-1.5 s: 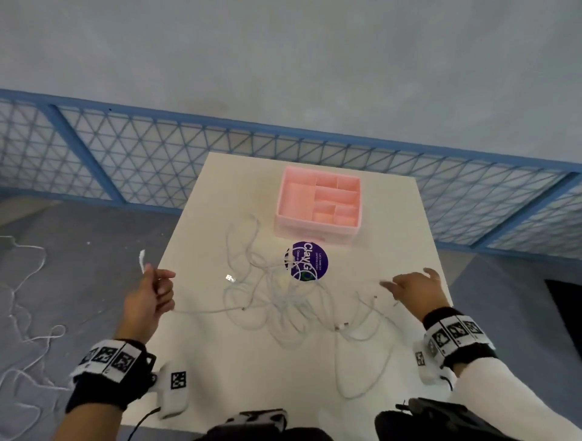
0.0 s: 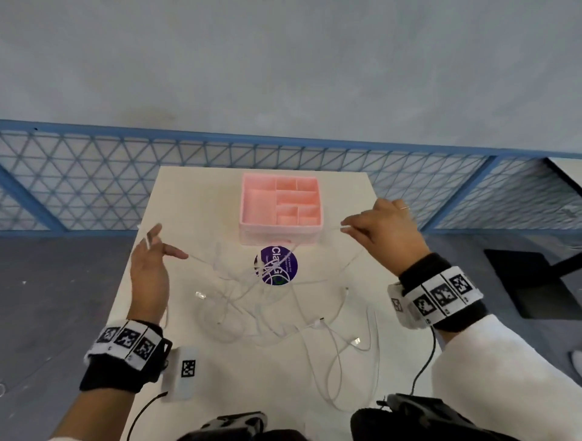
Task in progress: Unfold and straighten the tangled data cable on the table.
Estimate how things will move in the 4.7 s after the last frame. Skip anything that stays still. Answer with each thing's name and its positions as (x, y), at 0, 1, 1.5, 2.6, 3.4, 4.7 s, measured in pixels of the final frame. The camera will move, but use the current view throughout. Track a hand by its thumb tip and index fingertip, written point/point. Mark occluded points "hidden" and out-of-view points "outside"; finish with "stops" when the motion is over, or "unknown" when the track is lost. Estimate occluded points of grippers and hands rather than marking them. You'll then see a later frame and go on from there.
white data cable: (273, 314) (269, 316) (308, 326) (308, 331) (275, 321) (307, 323)
left hand: (154, 237)/(184, 240) (131, 255)/(159, 269) (284, 240)/(309, 260) (308, 243)/(322, 258) (154, 226)/(174, 233) (217, 236)/(234, 261)
right hand: (345, 227)/(346, 230) (378, 278)/(376, 283) (353, 243)/(366, 248) (310, 249)/(333, 271) (341, 203)/(344, 216) (353, 253)/(352, 257)

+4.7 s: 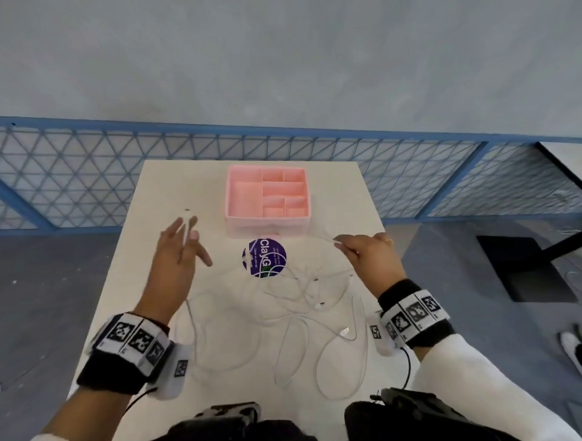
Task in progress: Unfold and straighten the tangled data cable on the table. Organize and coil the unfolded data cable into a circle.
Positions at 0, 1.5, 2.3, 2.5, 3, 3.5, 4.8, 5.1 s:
white data cable: (289, 316) (295, 304) (293, 309) (289, 305) (233, 292) (250, 307) (249, 312) (268, 302)
left hand: (194, 231)/(214, 256) (173, 301)/(208, 322) (230, 294)/(255, 304) (232, 288)/(246, 288) (224, 268)/(235, 263) (138, 248)/(146, 247) (96, 294)/(108, 301) (252, 274)/(260, 284)
right hand: (336, 244)/(336, 248) (337, 328)/(347, 339) (324, 380)/(325, 379) (307, 372)/(309, 373) (238, 300)/(242, 299) (294, 306)/(314, 314) (372, 290)/(393, 302) (289, 307)/(289, 316)

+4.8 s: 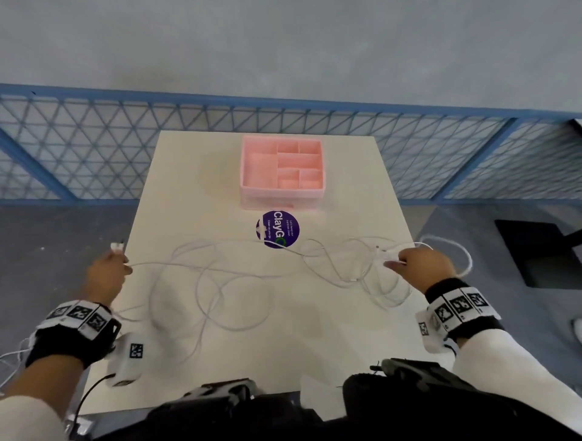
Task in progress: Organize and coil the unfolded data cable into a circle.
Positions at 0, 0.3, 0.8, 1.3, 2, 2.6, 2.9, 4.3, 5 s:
white data cable: (264, 276) (283, 265) (265, 255) (274, 252) (263, 263) (300, 273) (246, 271) (260, 293) (259, 296)
left hand: (119, 254)/(131, 261) (268, 237)/(276, 246) (150, 224)/(157, 235) (299, 261)/(298, 277) (142, 218)/(154, 230) (301, 252)/(299, 270) (174, 244)/(176, 254) (235, 239)/(236, 258) (266, 241)/(271, 252)
right hand: (385, 261)/(406, 273) (303, 271)/(302, 280) (397, 259)/(415, 271) (305, 260)/(318, 274) (476, 287)/(488, 308) (307, 282)/(328, 284) (388, 277)/(412, 289) (494, 306)/(495, 289) (365, 249)/(356, 248)

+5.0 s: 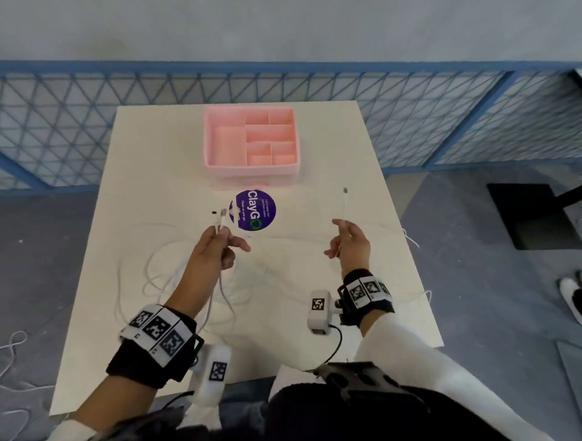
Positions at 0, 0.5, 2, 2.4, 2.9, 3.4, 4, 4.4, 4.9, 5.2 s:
white data cable: (223, 286) (221, 261) (164, 257) (214, 261) (219, 262) (231, 152) (253, 249) (252, 264) (245, 207) (253, 191)
left hand: (224, 227)/(229, 240) (203, 207)/(220, 216) (65, 168)/(75, 179) (39, 197)/(50, 209) (190, 183)/(190, 204) (52, 165)/(50, 166) (241, 182)/(249, 203) (249, 194)/(258, 212) (97, 172)/(95, 180) (80, 189)/(81, 198)
right hand: (340, 227)/(330, 226) (228, 244)/(227, 256) (191, 232)/(202, 252) (270, 216)/(282, 227) (237, 212)/(256, 214) (379, 125)/(395, 140) (264, 211)/(260, 212) (267, 204)/(283, 190) (326, 225)/(332, 233) (436, 187)/(434, 191)

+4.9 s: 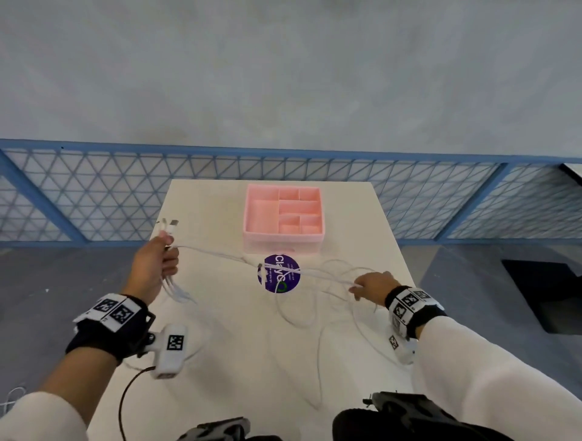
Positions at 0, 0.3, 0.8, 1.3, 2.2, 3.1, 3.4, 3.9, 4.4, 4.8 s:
white data cable: (282, 271) (289, 257) (257, 281) (210, 306) (234, 278) (230, 276) (217, 272) (159, 275) (161, 276) (213, 294)
left hand: (168, 235)/(168, 242) (147, 248)/(149, 256) (238, 231)/(247, 246) (156, 230)/(163, 244) (231, 272)/(228, 296) (225, 250)/(249, 261) (190, 244)/(205, 255) (108, 249)/(120, 256) (120, 249)/(132, 255) (207, 253)/(218, 263)
right hand: (352, 292)/(358, 300) (451, 262)/(449, 266) (298, 285)/(311, 251) (246, 320)/(240, 334) (239, 276)/(253, 269) (232, 273)/(220, 253) (243, 274)/(240, 234) (268, 281)/(257, 271) (274, 294)/(260, 299) (232, 271)/(230, 274)

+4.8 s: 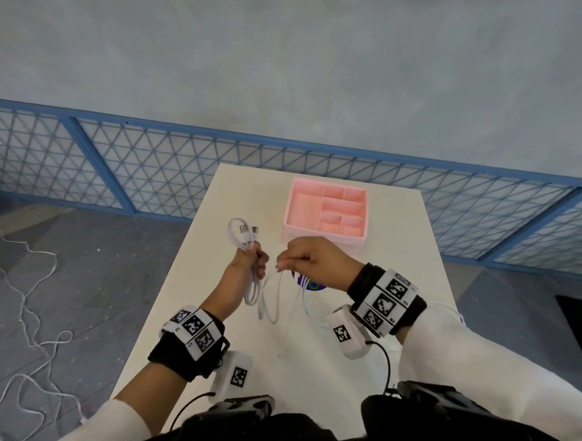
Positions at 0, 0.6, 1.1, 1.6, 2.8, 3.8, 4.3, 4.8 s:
white data cable: (255, 282) (269, 279) (263, 272) (272, 275) (231, 256) (256, 243) (279, 276) (253, 261)
left hand: (253, 241)/(262, 253) (289, 266)/(280, 275) (279, 257)/(273, 271) (274, 248)/(295, 260) (216, 219)/(226, 229) (265, 234)/(274, 250) (288, 243)/(287, 275) (278, 250)/(260, 263)
right hand: (277, 263)/(274, 266) (285, 256)/(282, 251) (317, 232)/(321, 245) (276, 253)/(258, 239) (294, 275)/(283, 266) (272, 292)/(264, 287) (285, 278)/(303, 250) (325, 231)/(312, 230)

